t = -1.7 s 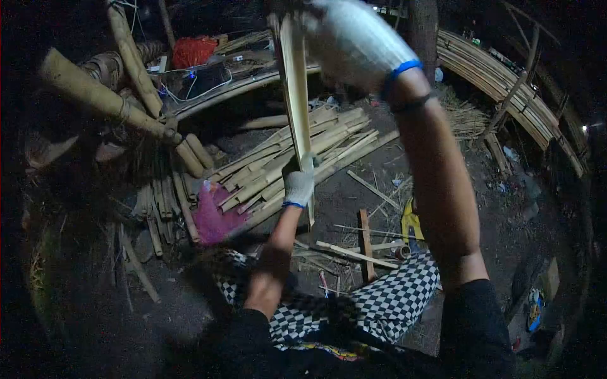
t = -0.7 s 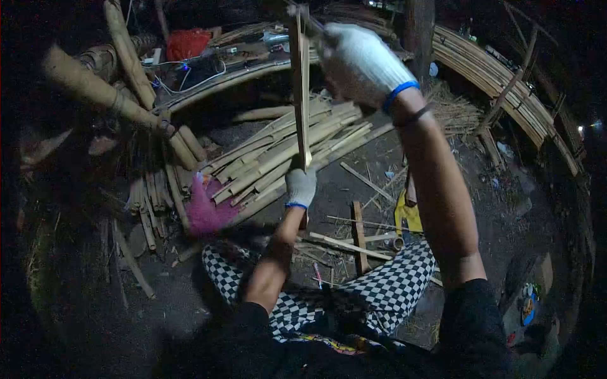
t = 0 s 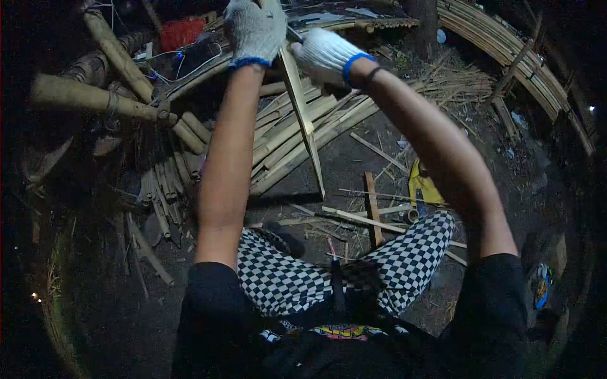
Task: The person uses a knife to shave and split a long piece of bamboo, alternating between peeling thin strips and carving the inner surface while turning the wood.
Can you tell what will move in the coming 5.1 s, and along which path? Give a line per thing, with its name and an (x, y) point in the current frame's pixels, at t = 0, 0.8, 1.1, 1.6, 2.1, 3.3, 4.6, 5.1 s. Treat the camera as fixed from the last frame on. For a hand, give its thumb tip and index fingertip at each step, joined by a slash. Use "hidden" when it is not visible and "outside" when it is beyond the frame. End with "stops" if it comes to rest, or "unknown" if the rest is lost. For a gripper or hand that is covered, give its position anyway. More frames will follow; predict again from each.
long knife with black handle: (292, 34) (303, 96) (296, 48) (283, 111) (296, 127) (306, 121) (310, 131) (314, 180)
wide split bamboo slat: (298, 99) (313, 102) (320, 108) (285, 106) (290, 128) (307, 117) (294, 129) (291, 141)
long thin bamboo strip: hidden hidden hidden hidden (292, 81) (321, 54) (300, 78) (299, 122)
left hand: outside outside (236, 103)/(232, 93) (307, 146)/(297, 138) (312, 155)/(314, 153) (309, 149)/(313, 141) (299, 84)/(297, 79) (288, 92)/(289, 93)
right hand: (295, 57)/(307, 64) (320, 119)/(317, 109) (341, 77)/(333, 73) (293, 127)/(302, 130) (321, 150)/(320, 143) (323, 143)/(324, 132) (318, 145)/(330, 153) (312, 193)/(316, 201)

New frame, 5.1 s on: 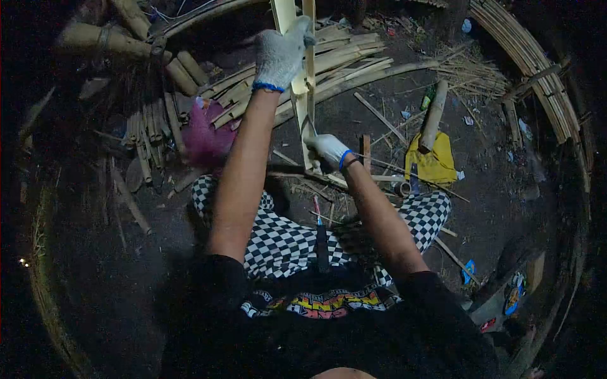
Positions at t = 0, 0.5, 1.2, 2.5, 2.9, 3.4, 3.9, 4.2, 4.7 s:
long knife with black handle: (312, 131) (321, 127) (315, 149) (310, 153) (312, 151) (306, 154) (304, 166) (298, 161) (304, 143)
wide split bamboo slat: (298, 81) (310, 78) (303, 74) (269, 82) (264, 87) (261, 86) (253, 74) (236, 74) (222, 87)
long thin bamboo strip: (310, 62) (322, 69) (341, 81) (301, 67) (311, 65) (298, 63) (293, 58) (276, 62) (310, 74)
left hand: (305, 28)/(305, 31) (317, 18)/(319, 19) (303, 10)/(306, 20) (308, 110)/(301, 110) (299, 110)/(299, 114) (301, 106)/(295, 109) (283, 93)/(281, 95) (261, 85)/(265, 88) (236, 85)/(246, 93)
right hand: (307, 144)/(310, 153) (326, 131)/(332, 135) (325, 150)/(327, 150) (303, 160)/(306, 171) (306, 155)/(313, 165) (305, 158)/(309, 167) (306, 172)/(310, 178) (299, 165)/(306, 171) (303, 159)/(305, 171)

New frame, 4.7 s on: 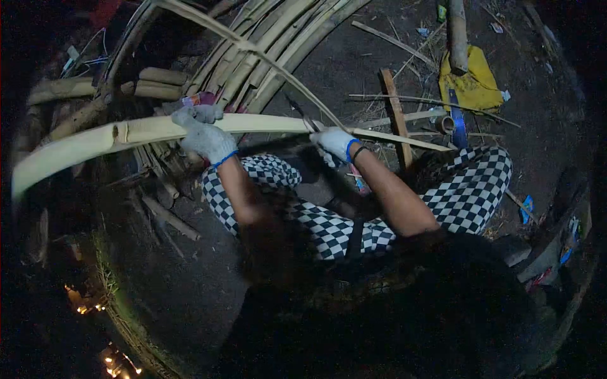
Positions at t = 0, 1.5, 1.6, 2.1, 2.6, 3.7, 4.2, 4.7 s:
long knife with black handle: (305, 117) (226, 103) (217, 105) (205, 106) (197, 105) stops
wide split bamboo slat: (161, 128) (200, 98) (195, 104) (182, 107) (174, 112) stops
long thin bamboo strip: (251, 49) (243, 62) (243, 62) (243, 62) (243, 62) (264, 2) (293, 26) (284, 22)
short narrow bamboo stick: (400, 139) (400, 139) (400, 139) (388, 113) (361, 29) (305, 29) (340, 24) (310, 13)
left hand: (176, 113)/(194, 111) (229, 95)/(233, 98) (219, 96)/(223, 97) (207, 98)/(212, 101) stops
right hand: (312, 138)/(319, 152) (254, 109)/(256, 112) (320, 93)/(307, 100) (400, 106)/(397, 105) (344, 71)/(350, 70) (320, 61)/(323, 62) (320, 55)/(320, 59) (287, 45)/(293, 46)

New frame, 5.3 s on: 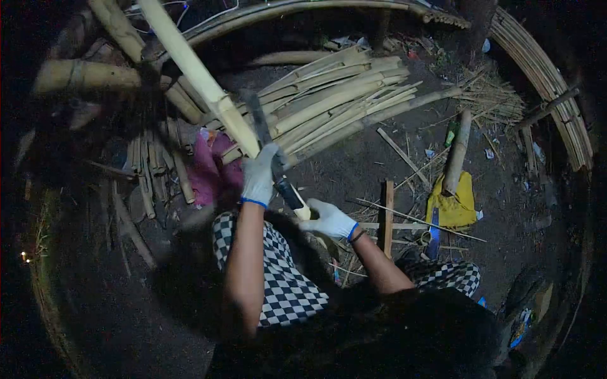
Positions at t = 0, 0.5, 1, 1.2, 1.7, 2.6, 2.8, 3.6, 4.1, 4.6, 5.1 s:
long knife with black handle: (267, 144) (305, 163) (396, 191) (425, 197) hidden hidden hidden hidden hidden hidden hidden
wide split bamboo slat: (237, 125) (260, 119) (293, 100) (302, 94) (350, 93) (365, 93) stops
left hand: (274, 145)/(279, 149) (311, 169)/(317, 173) (321, 148)/(319, 125) (329, 124)/(326, 119) (361, 120)/(365, 128) (371, 122)/(376, 133) stops
right hand: (302, 223)/(306, 207) (305, 252)/(317, 209) (371, 236)/(384, 221) (403, 245)/(413, 229) unknown

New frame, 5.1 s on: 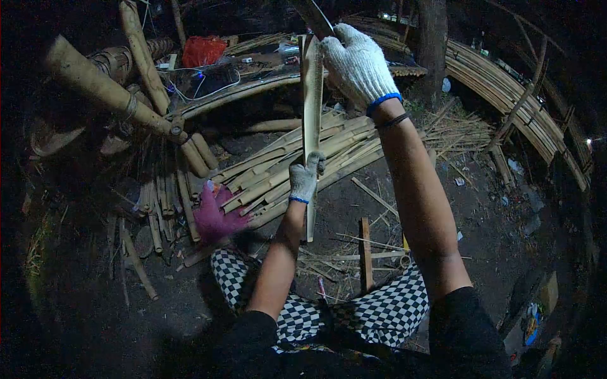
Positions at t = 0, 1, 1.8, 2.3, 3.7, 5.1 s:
long knife with black handle: (315, 19) (287, 31) hidden hidden (316, 146) (322, 137)
wide split bamboo slat: (311, 135) (294, 144) (320, 127) (312, 116) (314, 153) (330, 154)
left hand: (317, 151)/(321, 159) (306, 156)/(309, 168) (324, 163)/(331, 168) (322, 156)/(321, 165) (310, 40)/(303, 33) (298, 103)/(303, 98)
right hand: (332, 38)/(333, 44) (296, 67)/(307, 64) (338, 26)/(337, 32) (320, 24)/(324, 21) (318, 164)/(324, 172) (342, 152)/(354, 160)

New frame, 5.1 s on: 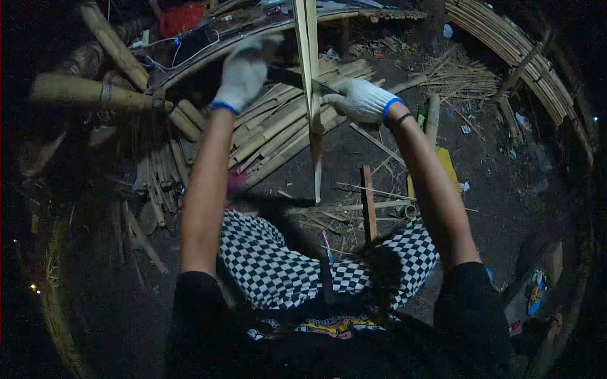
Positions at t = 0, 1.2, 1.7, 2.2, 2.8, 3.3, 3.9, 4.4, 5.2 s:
long knife with black handle: (302, 81) (282, 107) (290, 110) (277, 105) (317, 148) (312, 152) (318, 184) (318, 190) (318, 198)
wide split bamboo slat: (313, 99) (292, 113) (302, 115) (293, 111) (307, 105) (297, 111) (295, 115) (301, 120) (297, 125)
left hand: (267, 48)/(273, 42) (246, 81)/(233, 89) (265, 85)/(259, 91) (249, 79)/(244, 89) (309, 106)/(304, 109) (309, 90)/(299, 110) (303, 81)/(300, 94) (302, 86)/(301, 95) (317, 144)/(310, 156)
right hand: (326, 96)/(342, 103) (309, 106)/(317, 113) (325, 111)/(333, 120) (311, 107)/(330, 120) (322, 160)/(331, 170) (315, 160)/(321, 164) (322, 197)/(325, 196) (321, 184)/(324, 184) (317, 200)/(320, 203)

